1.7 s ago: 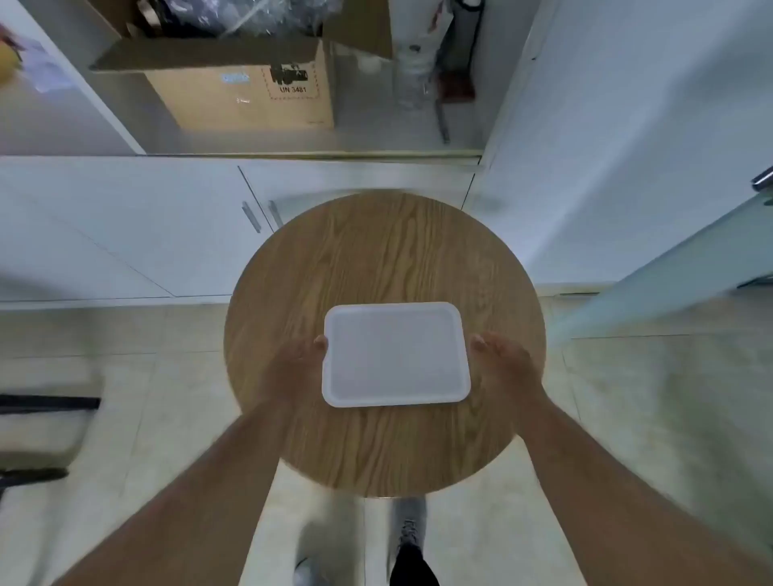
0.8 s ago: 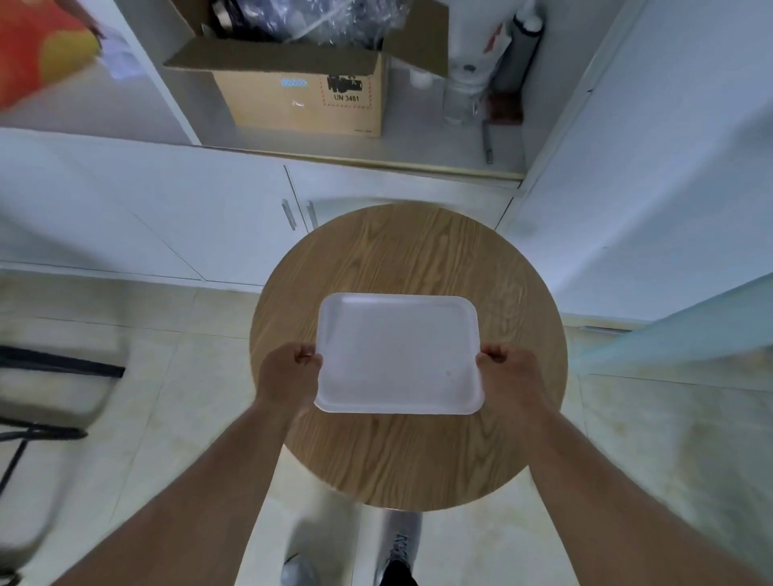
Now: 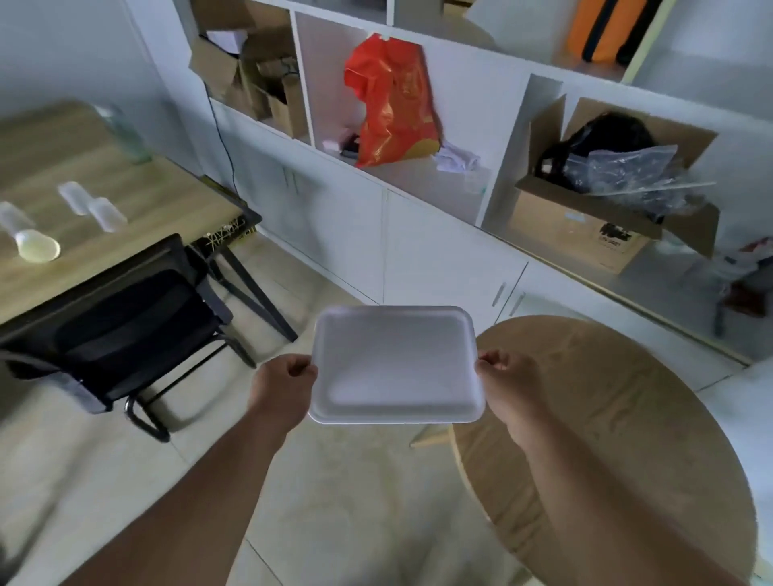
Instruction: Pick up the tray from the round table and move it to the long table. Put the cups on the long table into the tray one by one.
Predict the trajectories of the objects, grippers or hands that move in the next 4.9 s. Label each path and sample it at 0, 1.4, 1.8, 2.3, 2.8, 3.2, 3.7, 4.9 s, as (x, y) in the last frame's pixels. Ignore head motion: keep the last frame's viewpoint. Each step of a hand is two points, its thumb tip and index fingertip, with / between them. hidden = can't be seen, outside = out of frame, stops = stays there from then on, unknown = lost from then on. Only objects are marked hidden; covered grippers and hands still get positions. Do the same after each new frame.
white rectangular tray: (396, 364) (166, 261) (104, 254) (40, 246) (21, 238) outside outside outside
left hand: (313, 369)/(329, 367) (81, 269)/(95, 276) (33, 254)/(41, 251) outside outside outside outside outside
right hand: (489, 374)/(475, 380) (243, 261)/(230, 259) (179, 257)/(169, 259) (111, 252)/(99, 248) (90, 241)/(80, 244) (47, 230)/(37, 230) (0, 219)/outside (88, 213)/(91, 186)

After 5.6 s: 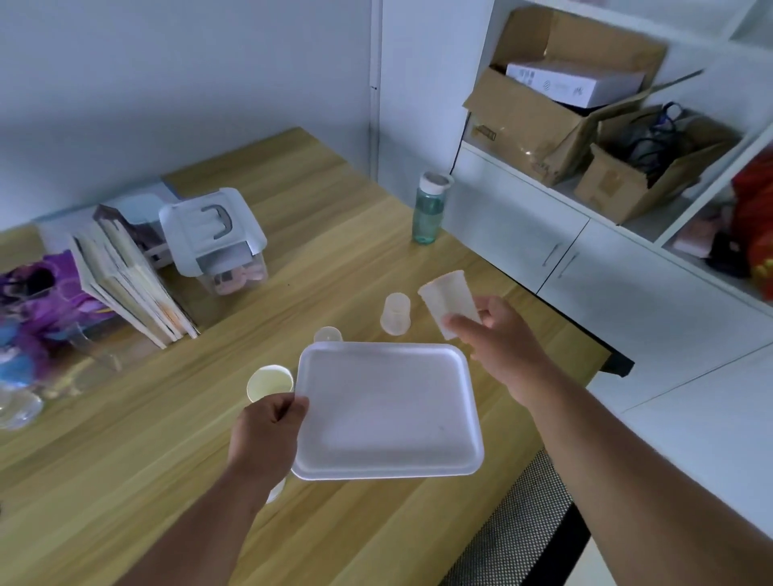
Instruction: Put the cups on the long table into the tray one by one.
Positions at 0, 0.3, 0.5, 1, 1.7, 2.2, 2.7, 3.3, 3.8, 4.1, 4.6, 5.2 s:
white rectangular tray: (386, 410) (384, 413) (391, 415) (374, 409) (330, 383) (335, 372) (342, 373) (315, 404) (249, 398) (237, 398) (263, 397) (295, 407)
translucent plastic cup: (451, 303) (378, 344) (345, 360) (321, 359) (272, 347) (279, 340) (281, 333) (258, 351) (175, 354) (162, 359) (191, 362) (228, 364)
translucent plastic cup: (396, 314) (396, 314) (396, 314) (396, 314) (396, 314) (399, 310) (418, 245) (362, 340) (285, 331) (269, 336) (291, 340) (324, 360)
white paper cup: (385, 410) (385, 410) (385, 410) (385, 410) (385, 410) (385, 410) (385, 410) (385, 410) (385, 410) (385, 410) (389, 385) (226, 317)
left hand: (300, 396)/(303, 417) (302, 397)/(308, 416) (300, 397)/(313, 413) (288, 395)/(305, 405) (249, 379)/(264, 382) (256, 371)/(270, 375) (257, 372)/(272, 383) (223, 400)/(240, 412) (146, 404)/(161, 407) (135, 407)/(145, 410) (163, 407)/(177, 406) (191, 415)/(208, 430)
right hand: (441, 320)/(457, 305) (354, 382)/(376, 339) (326, 391)/(356, 353) (344, 385)/(373, 327) (409, 319)/(417, 280) (409, 318)/(398, 293) (414, 259)/(423, 256) (336, 385)/(375, 345) (371, 337)/(396, 313) (367, 400)/(398, 356) (387, 408)/(410, 373) (213, 347)/(222, 267)

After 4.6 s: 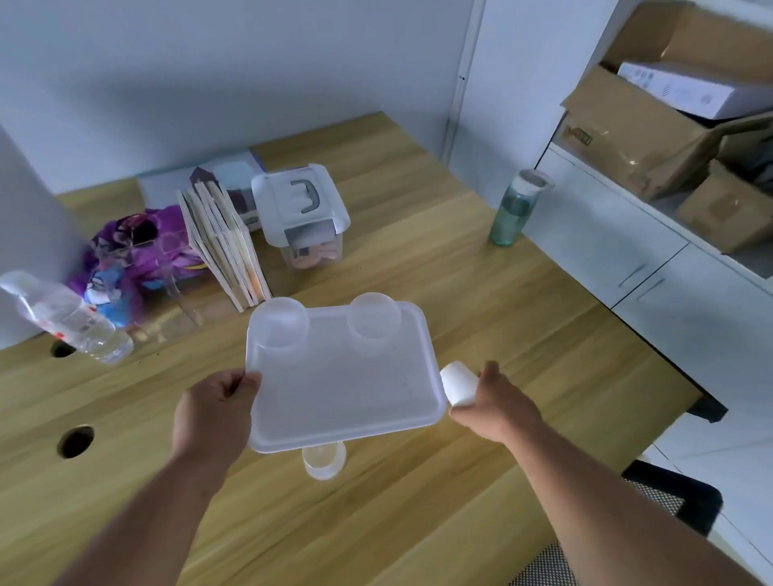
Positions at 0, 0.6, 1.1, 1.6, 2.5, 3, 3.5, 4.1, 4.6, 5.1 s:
white rectangular tray: (344, 376) (383, 392) (383, 397) (299, 361) (298, 360) (332, 347) (343, 352) (296, 345) (262, 342) (276, 343)
translucent plastic cup: (280, 330) (317, 340) (274, 337) (231, 335) (233, 337) (273, 323) (285, 324) (233, 326) (196, 328) (212, 327)
translucent plastic cup: (373, 324) (410, 352) (365, 327) (325, 304) (319, 309) (356, 292) (370, 298) (317, 290) (278, 290) (294, 290)
translucent plastic cup: hidden hidden hidden (396, 335) (395, 335) (436, 263) (296, 361) (255, 369) (219, 368) (233, 367)
white paper cup: (461, 385) (346, 298) (312, 326) (216, 306) (225, 310) (261, 292) (274, 293) (217, 298) (179, 300) (196, 299)
white paper cup: (341, 377) (341, 377) (341, 377) (341, 377) (341, 377) (341, 377) (341, 377) (341, 377) (334, 375) (377, 344)
left hand: (255, 369)/(266, 371) (284, 382)/(298, 399) (281, 385)/(287, 414) (207, 366)/(217, 381) (215, 364)/(225, 367) (244, 349)/(257, 362) (252, 352)/(267, 364) (206, 355)/(215, 373) (175, 356)/(185, 366) (188, 355)/(191, 380)
right hand: (459, 409)/(484, 377) (350, 322)/(359, 243) (281, 370)/(307, 236) (434, 310)/(450, 298) (401, 344)/(410, 315) (428, 284)/(429, 277) (296, 400)/(317, 351) (393, 342)/(385, 333) (334, 398)/(358, 330) (375, 357)/(399, 318)

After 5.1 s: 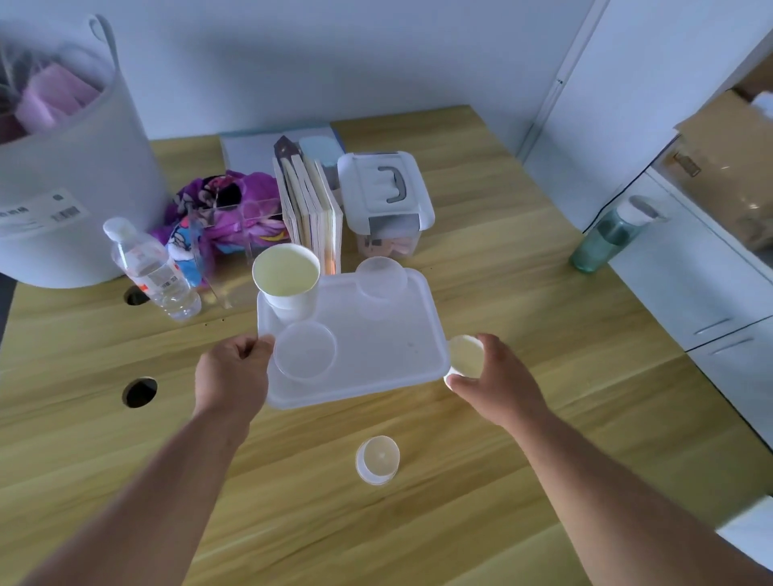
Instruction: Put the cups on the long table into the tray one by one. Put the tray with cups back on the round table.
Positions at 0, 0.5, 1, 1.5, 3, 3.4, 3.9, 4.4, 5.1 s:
white rectangular tray: (353, 337) (422, 366) (458, 377) (396, 340) (441, 361) (458, 371) (478, 383) (543, 443) outside
translucent plastic cup: (294, 308) (362, 323) (399, 331) (339, 301) (382, 316) (399, 321) (416, 325) (475, 361) outside
translucent plastic cup: (380, 285) (460, 313) (497, 344) (431, 299) (484, 322) (505, 334) (528, 342) (607, 406) outside
translucent plastic cup: (306, 353) (371, 375) (405, 384) (348, 349) (389, 368) (406, 375) (420, 381) (474, 431) outside
translucent plastic cup: (378, 460) (378, 460) (378, 460) (378, 460) (525, 379) (521, 389) (533, 398) (598, 470) outside
white paper cup: (287, 279) (361, 292) (400, 296) (336, 271) (383, 281) (403, 286) (422, 288) (486, 322) outside
white paper cup: (465, 361) (585, 292) (537, 313) (436, 267) (489, 286) (512, 296) (536, 304) (631, 365) outside
left hand: (268, 333)/(265, 358) (328, 349)/(323, 379) (363, 352)/(359, 379) (311, 328)/(311, 350) (348, 339)/(346, 365) (366, 345)/(362, 369) (382, 350)/(387, 368) (437, 383)/(443, 406) outside
right hand: (453, 372)/(480, 334) (557, 300)/(599, 244) (507, 338)/(562, 243) (532, 408)/(544, 418) (511, 428)/(527, 368) (513, 430)/(532, 374) (634, 410)/(620, 401) (693, 493)/(674, 505) outside

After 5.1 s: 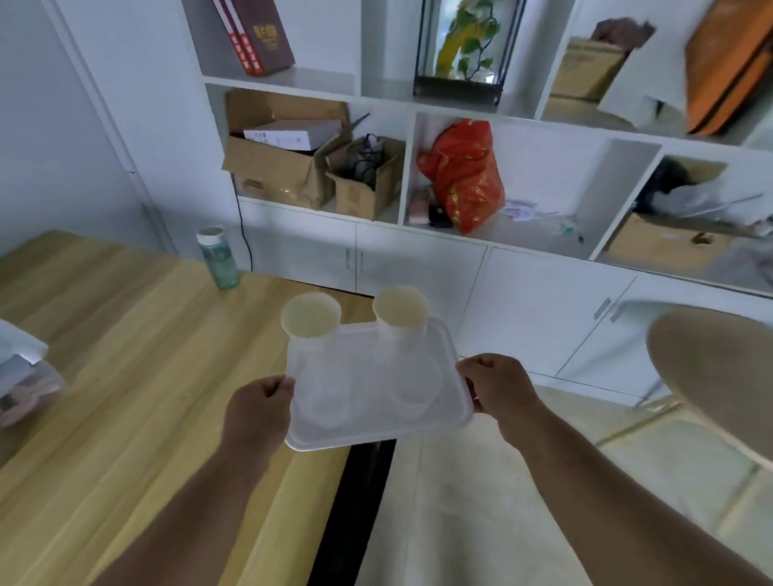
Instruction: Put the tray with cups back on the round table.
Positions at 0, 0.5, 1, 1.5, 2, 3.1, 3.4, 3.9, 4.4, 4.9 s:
white rectangular tray: (377, 384) (585, 409) outside outside outside outside outside outside outside outside
translucent plastic cup: (314, 350) (522, 361) (735, 386) outside outside outside outside outside outside outside
translucent plastic cup: (400, 344) (615, 373) outside outside outside outside outside outside outside outside
translucent plastic cup: (324, 394) (527, 407) (732, 430) outside outside outside outside outside outside outside
translucent plastic cup: (414, 385) (633, 421) outside outside outside outside outside outside outside outside
white paper cup: (312, 323) (523, 332) (742, 357) outside outside outside outside outside outside outside
white paper cup: (401, 315) (619, 343) outside outside outside outside outside outside outside outside
left hand: (289, 379)/(305, 392) (493, 397)/(509, 414) (698, 412)/(703, 436) outside outside outside outside outside outside outside
right hand: (461, 370)/(457, 379) (682, 420)/(678, 434) outside outside outside outside outside outside outside outside

